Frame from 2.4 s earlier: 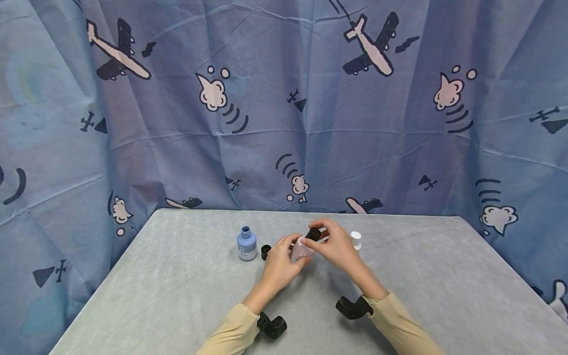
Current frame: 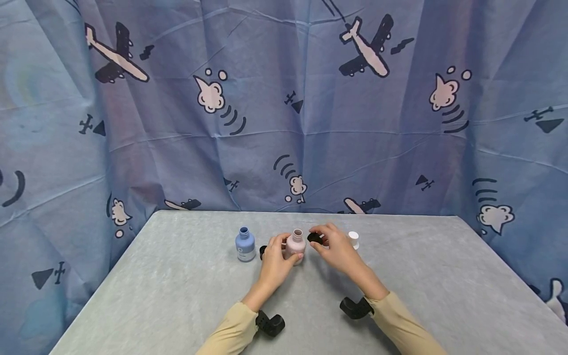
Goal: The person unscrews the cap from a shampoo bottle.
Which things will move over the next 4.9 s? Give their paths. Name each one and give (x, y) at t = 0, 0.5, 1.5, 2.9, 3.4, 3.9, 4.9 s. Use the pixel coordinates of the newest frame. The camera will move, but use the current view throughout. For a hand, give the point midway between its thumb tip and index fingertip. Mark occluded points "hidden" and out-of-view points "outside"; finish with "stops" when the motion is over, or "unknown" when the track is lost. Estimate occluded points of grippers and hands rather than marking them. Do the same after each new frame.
black bottle cap: (314, 239) (313, 246) (311, 255) hidden (310, 255) stops
left hand: (306, 243) (304, 243) (300, 243) (344, 250) (359, 248) stops
right hand: (319, 237) (319, 246) (319, 250) (376, 249) (374, 241) (372, 239) (361, 235)

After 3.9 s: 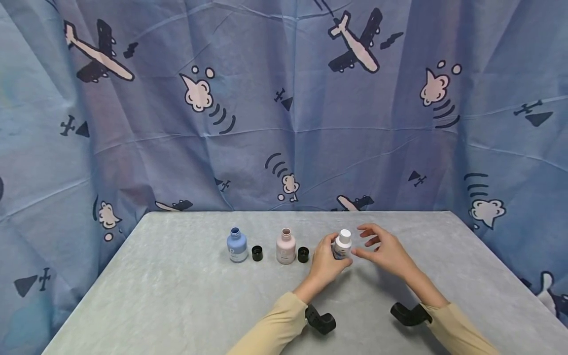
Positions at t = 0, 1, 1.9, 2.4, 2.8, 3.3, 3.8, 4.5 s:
white bottle cap: (345, 236) (347, 235) (350, 241) (352, 246) (352, 243) (349, 241) stops
right hand: (364, 237) (353, 233) (353, 239) (354, 245) (354, 244) stops

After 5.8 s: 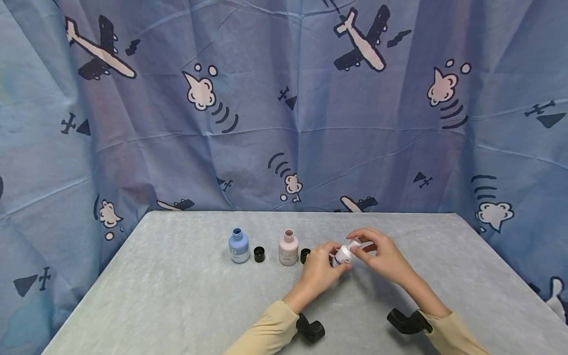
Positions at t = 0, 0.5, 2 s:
white bottle cap: (354, 246) (355, 245) (366, 248)
right hand: (357, 243) (358, 242) (369, 245)

